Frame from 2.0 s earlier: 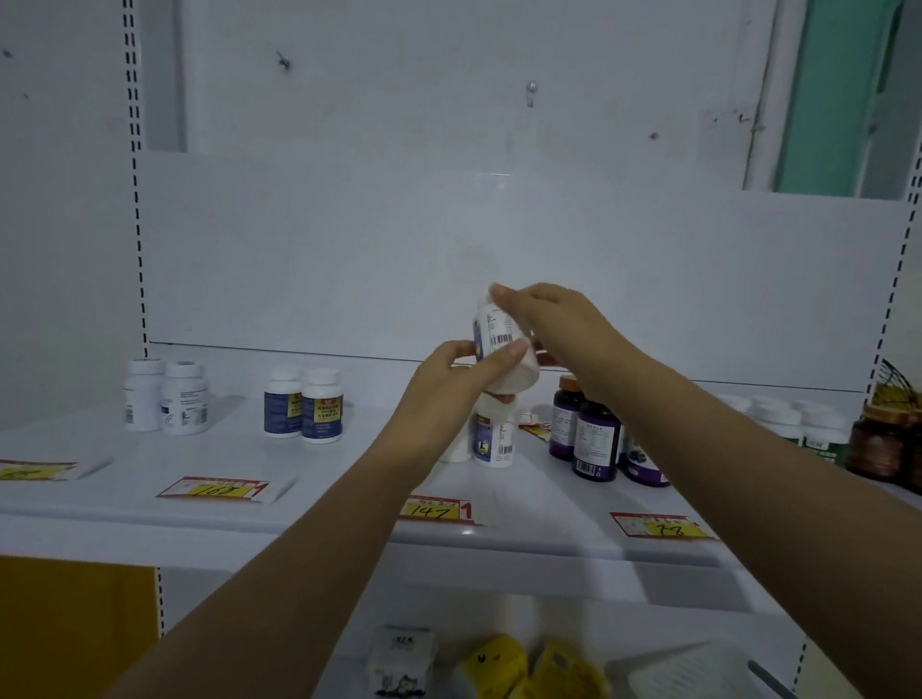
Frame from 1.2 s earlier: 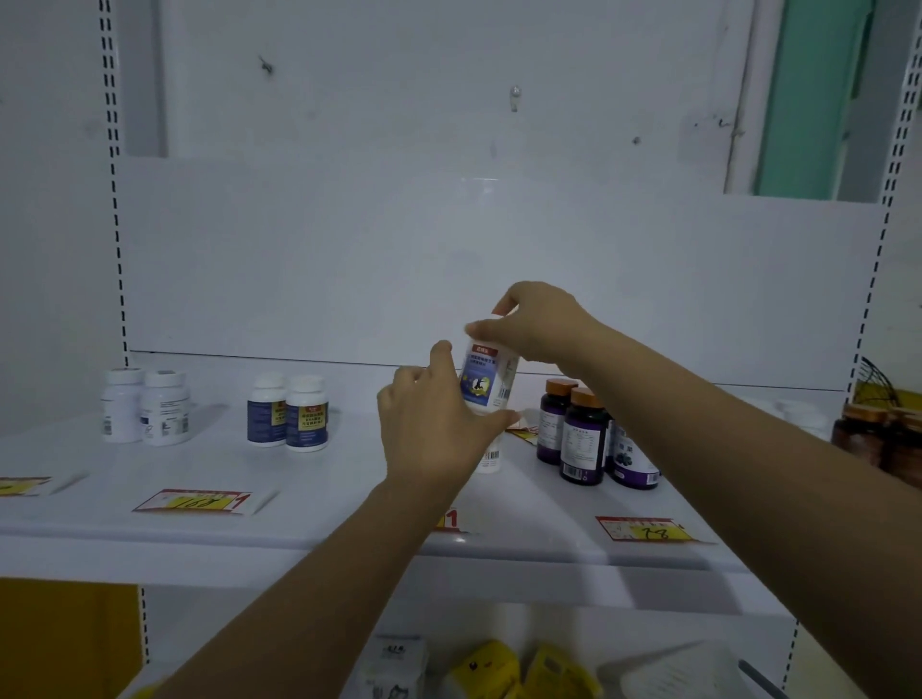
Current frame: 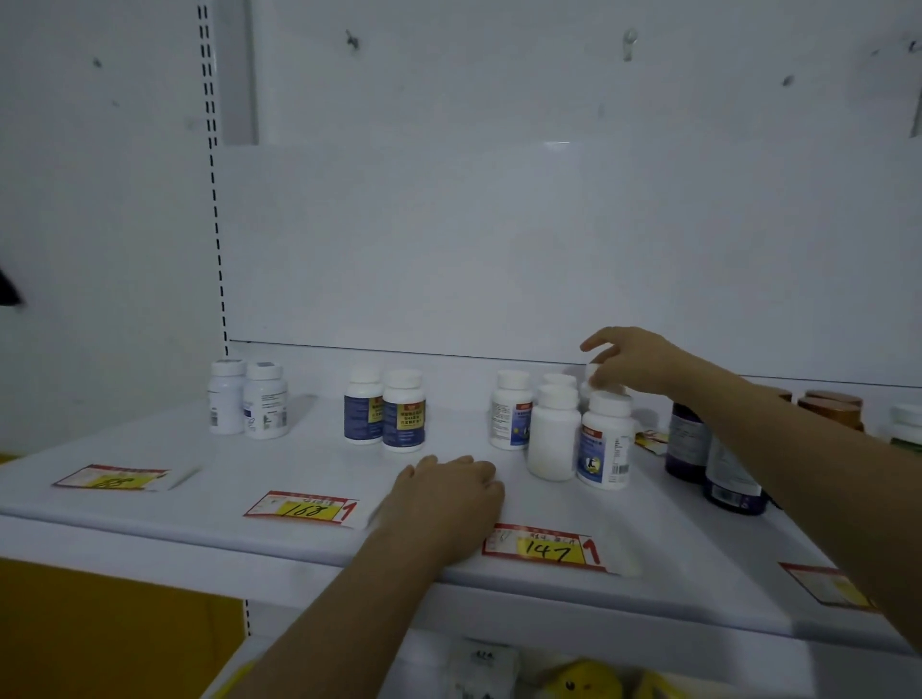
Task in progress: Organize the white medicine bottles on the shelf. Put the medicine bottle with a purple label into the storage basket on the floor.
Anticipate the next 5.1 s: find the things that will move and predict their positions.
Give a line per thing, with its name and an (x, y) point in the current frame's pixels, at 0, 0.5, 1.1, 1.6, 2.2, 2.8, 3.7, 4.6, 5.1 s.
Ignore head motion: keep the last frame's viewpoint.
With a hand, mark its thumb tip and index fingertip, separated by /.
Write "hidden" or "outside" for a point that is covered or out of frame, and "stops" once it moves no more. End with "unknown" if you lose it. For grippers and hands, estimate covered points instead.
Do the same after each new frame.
white medicine bottle with blue label: (596, 382) (604, 387) (662, 413) stops
purple-label bottle with orange cap: (735, 473) (735, 473) (735, 473) (735, 473) (744, 458) (788, 424) (886, 453) (882, 438) (885, 425)
left hand: (484, 480)/(482, 473) (483, 484)/(484, 478) (547, 426)/(538, 423) (781, 464)/(740, 453) (796, 514)/(758, 553) (839, 487)/(726, 427) outside/(855, 453) outside/(877, 443) outside/(843, 416)
right hand: (594, 380)/(581, 351) (593, 371)/(582, 359) (657, 369)/(652, 359) (833, 407)/(798, 384) (734, 398)/(749, 388) (796, 360)/(780, 340) (918, 383)/(864, 355) (914, 351)/(849, 334) (894, 335)/(863, 314)

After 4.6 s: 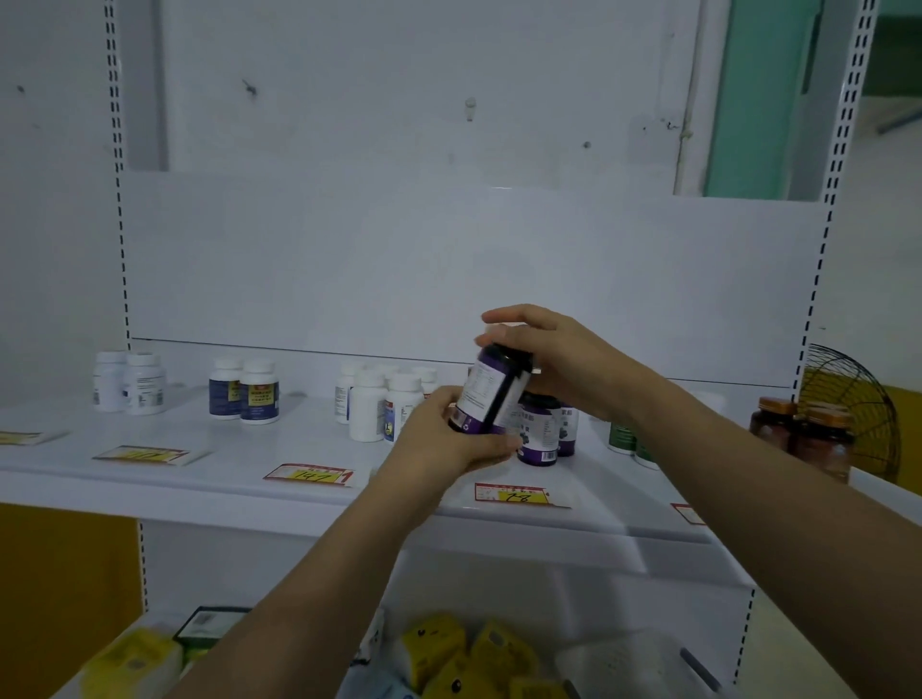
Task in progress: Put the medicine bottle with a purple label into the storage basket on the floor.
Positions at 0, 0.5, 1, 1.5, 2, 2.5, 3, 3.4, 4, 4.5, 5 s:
purple-label bottle with orange cap: (490, 388) (497, 381) (484, 380) (340, 379) outside outside outside outside outside outside outside
left hand: (525, 437)/(495, 392) (537, 425)/(476, 376) (516, 427)/(465, 393) (377, 428)/(338, 389) outside outside outside outside outside outside outside
right hand: (485, 332)/(477, 325) (478, 323)/(498, 313) (475, 344)/(480, 337) (325, 350)/(329, 326) outside outside outside outside outside outside outside

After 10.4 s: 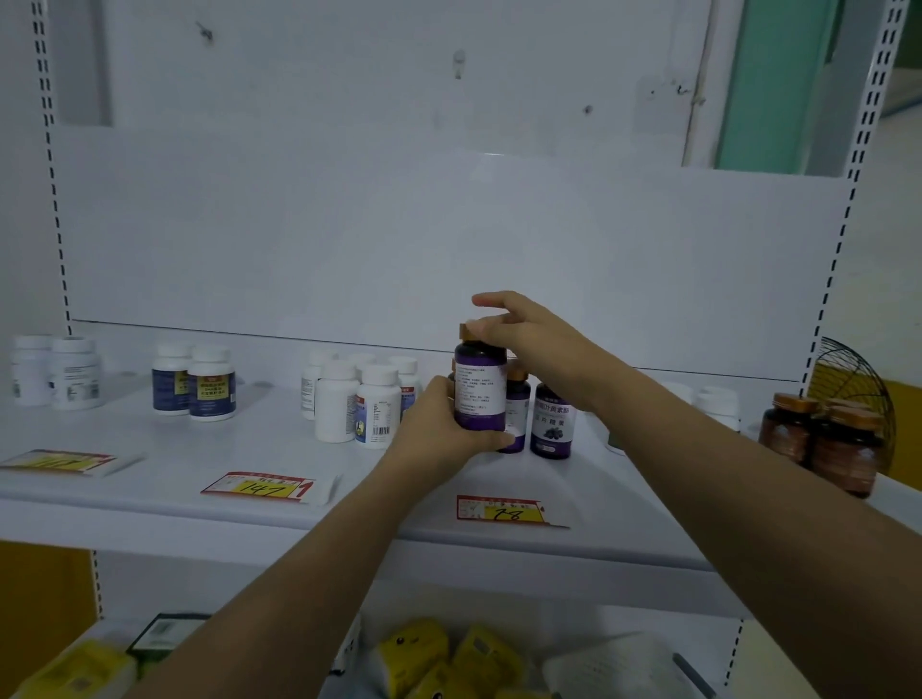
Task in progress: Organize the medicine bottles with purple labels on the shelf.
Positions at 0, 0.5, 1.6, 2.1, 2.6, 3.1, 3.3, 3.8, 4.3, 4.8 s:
purple-label bottle with orange cap: (480, 379) (491, 369) (479, 359) (422, 341) (270, 337) outside hidden outside outside outside
left hand: (517, 431)/(476, 388) (515, 409)/(491, 380) (522, 411)/(476, 375) (466, 384)/(394, 361) (295, 404)/(237, 385) outside unknown
right hand: (467, 318)/(466, 299) (482, 303)/(471, 276) (471, 321)/(474, 316) (396, 307)/(434, 269) (243, 305)/(248, 247) outside unknown

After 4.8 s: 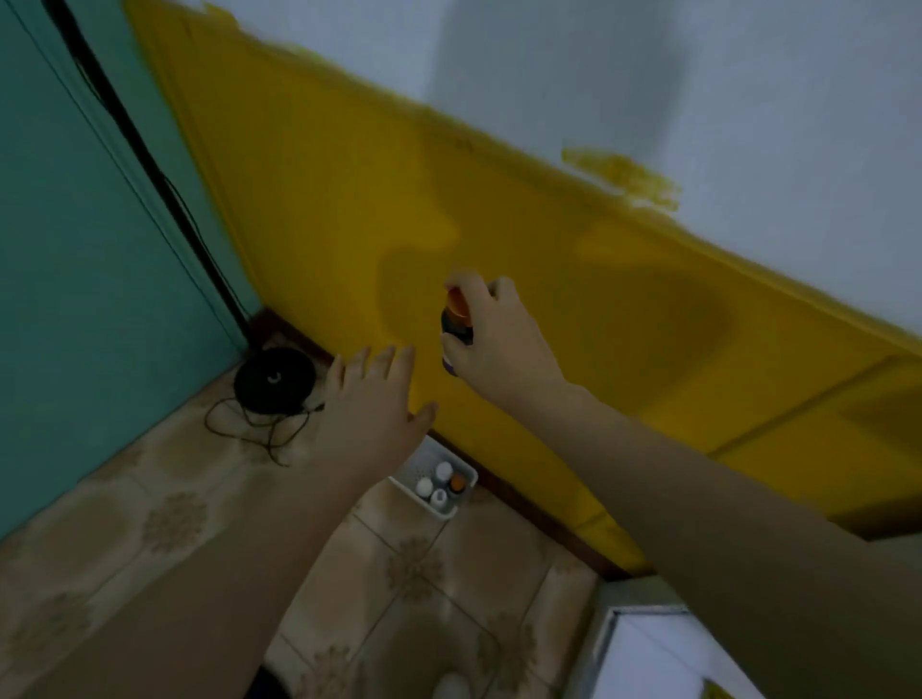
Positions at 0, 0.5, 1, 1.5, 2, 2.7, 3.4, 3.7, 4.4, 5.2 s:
purple-label bottle with orange cap: (457, 329) (427, 447) (405, 470) (403, 480) (361, 454) hidden hidden hidden hidden hidden
left hand: (440, 393)/(409, 332) (420, 474)/(408, 450) (399, 492)/(389, 476) (394, 483)/(384, 457) (365, 373)/(349, 330) unknown
right hand: (446, 325)/(447, 283) (420, 451)/(423, 429) (401, 474)/(401, 455) (403, 471)/(405, 445) (367, 345)/(380, 314) unknown

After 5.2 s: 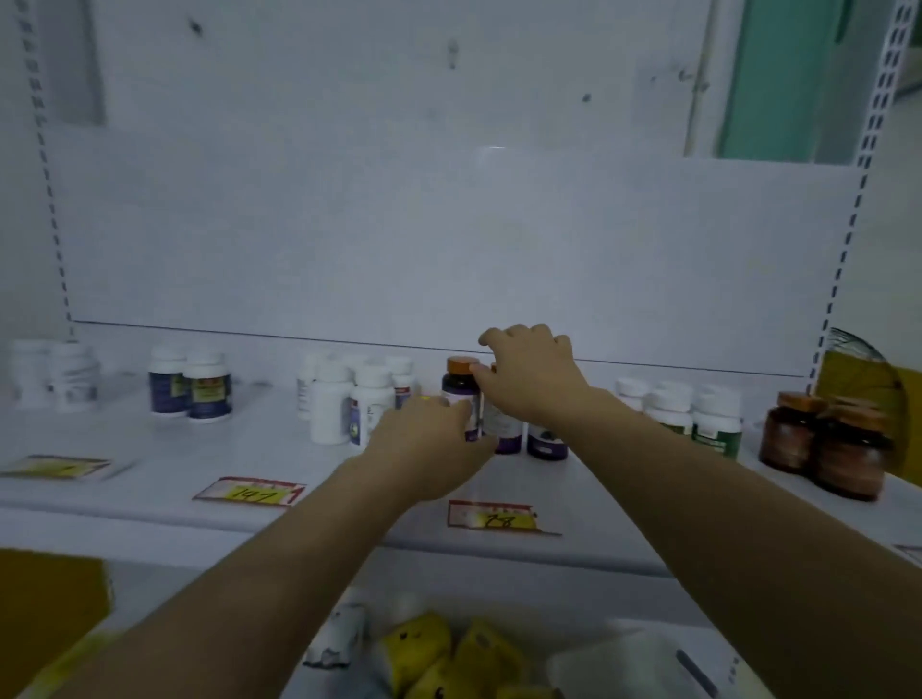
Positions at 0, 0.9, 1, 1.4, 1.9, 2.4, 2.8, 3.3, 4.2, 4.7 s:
purple-label bottle with orange cap: (461, 393) (459, 374) (463, 366) (493, 381) (496, 374) (511, 363) (504, 362) (506, 361) (494, 367) (498, 364)
left hand: (496, 429)/(468, 428) (464, 451)/(440, 448) (470, 429)/(436, 397) (520, 419)/(481, 387) (521, 426)/(485, 386) (538, 418)/(511, 383) (527, 418)/(500, 381) (521, 422)/(493, 373) (533, 424)/(487, 386) (524, 414)/(483, 384)
right hand: (478, 355)/(486, 338) (439, 330)/(447, 322) (442, 323)/(445, 304) (460, 329)/(477, 319) (487, 333)/(488, 313) (487, 313)/(485, 284) (497, 317)/(499, 285) (486, 326)/(497, 296) (468, 322)/(485, 308) (486, 315)/(486, 297)

